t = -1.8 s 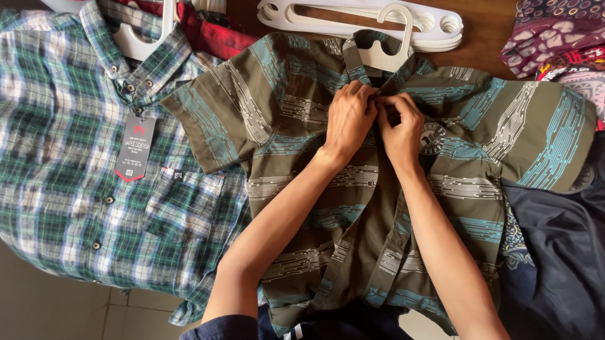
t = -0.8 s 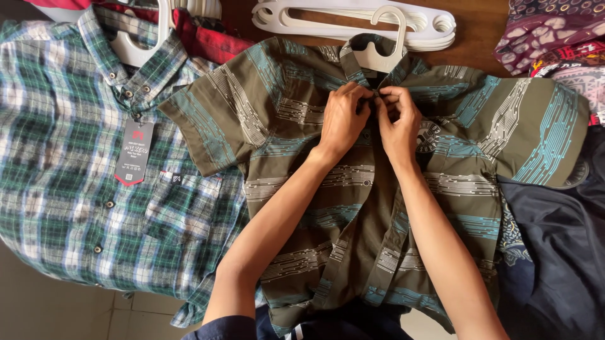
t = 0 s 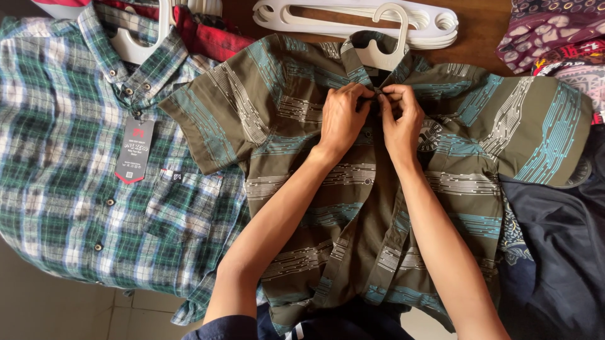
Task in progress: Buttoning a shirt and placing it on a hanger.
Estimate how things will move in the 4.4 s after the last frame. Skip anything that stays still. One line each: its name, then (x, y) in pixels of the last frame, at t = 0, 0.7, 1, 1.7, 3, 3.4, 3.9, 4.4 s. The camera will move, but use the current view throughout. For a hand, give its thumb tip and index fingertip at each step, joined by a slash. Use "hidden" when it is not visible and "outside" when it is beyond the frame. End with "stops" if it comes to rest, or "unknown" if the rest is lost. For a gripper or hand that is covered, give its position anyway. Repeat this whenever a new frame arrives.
right hand: (382, 94)/(383, 90) (382, 95)/(382, 92) (382, 95)/(382, 93) (382, 94)/(383, 92) (383, 98)/(395, 83) (385, 97)/(397, 85) (382, 99)/(393, 87) (382, 100)/(389, 87)

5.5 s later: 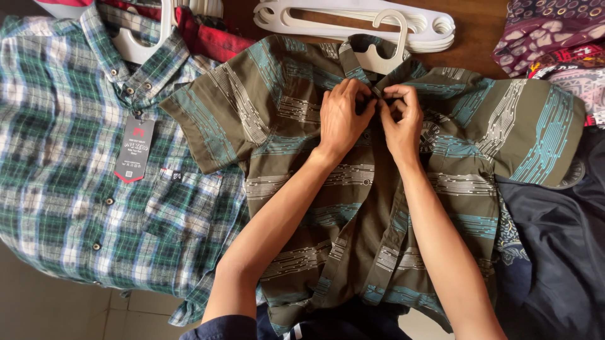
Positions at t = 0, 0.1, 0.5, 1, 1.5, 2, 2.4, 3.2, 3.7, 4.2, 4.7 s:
left hand: (375, 105)/(367, 95) (374, 104)/(367, 94) (372, 107)/(365, 97) (371, 106)/(366, 99) (372, 106)/(367, 101) (357, 96)/(351, 76) (355, 95)/(358, 84) (361, 99)/(357, 92) (364, 94)/(357, 87) (363, 86)/(357, 80) (375, 102)/(368, 90)
right hand: (381, 100)/(386, 89) (382, 101)/(387, 90) (382, 100)/(388, 90) (379, 104)/(381, 97) (379, 104)/(382, 96) (386, 102)/(389, 92) (387, 98)/(387, 93) (387, 98)/(388, 95) (388, 97)/(387, 93) (393, 97)/(388, 86) (393, 98)/(401, 91)

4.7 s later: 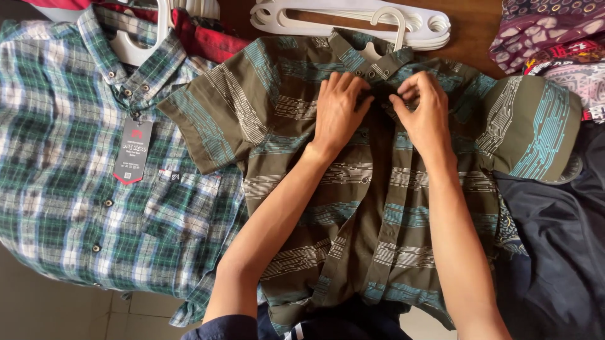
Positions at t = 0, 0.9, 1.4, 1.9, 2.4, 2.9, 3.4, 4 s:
left hand: (373, 100)/(366, 89) (375, 109)/(376, 101) (371, 112)/(372, 102) (371, 111)/(375, 102) stops
right hand: (392, 97)/(400, 89) (387, 101)/(390, 82) (389, 100)/(391, 83) (384, 108)/(387, 89) stops

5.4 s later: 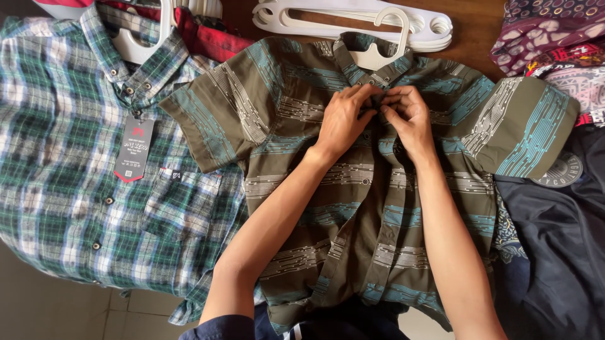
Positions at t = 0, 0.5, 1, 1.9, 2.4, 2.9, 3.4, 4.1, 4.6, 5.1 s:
left hand: (375, 115)/(381, 94) (370, 112)/(372, 104) (369, 110)/(370, 104) (372, 105)/(368, 104) (371, 106)/(368, 97) (370, 105)/(367, 98) (372, 102)/(372, 98) (373, 105)/(375, 94) (371, 105)/(373, 94) (371, 108)/(371, 98)
right hand: (380, 108)/(388, 92) (381, 108)/(387, 93) (388, 102)/(387, 91) (388, 104)/(387, 91) (387, 102)/(387, 90) (388, 101)/(387, 90) (380, 103)/(375, 92) (375, 105)/(378, 95) (378, 101)/(377, 95) (398, 29)/(414, 18)

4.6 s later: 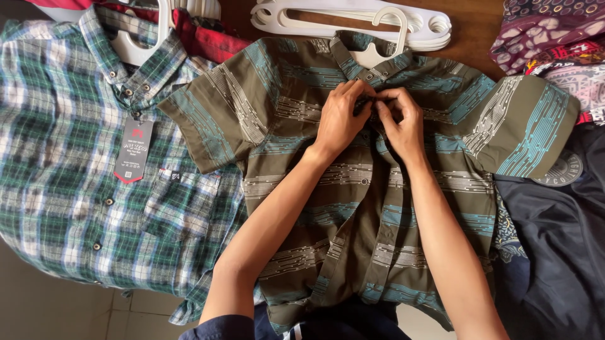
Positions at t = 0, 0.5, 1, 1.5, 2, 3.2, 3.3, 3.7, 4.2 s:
white plastic hanger: (375, 59) (379, 55) (386, 19) (372, 33) stops
left hand: (371, 106)/(373, 95) (371, 109)/(371, 99) (381, 99)/(381, 91) (371, 106)/(372, 94) (364, 142)/(363, 128) (387, 138)/(385, 127) (380, 139)/(379, 128) stops
right hand: (379, 102)/(377, 96) (398, 29)/(414, 18) outside (394, 36)/(401, 12) (387, 140)/(390, 138) (396, 133)/(398, 131) (400, 131)/(400, 130) (393, 135)/(394, 133) (387, 137)/(392, 133)

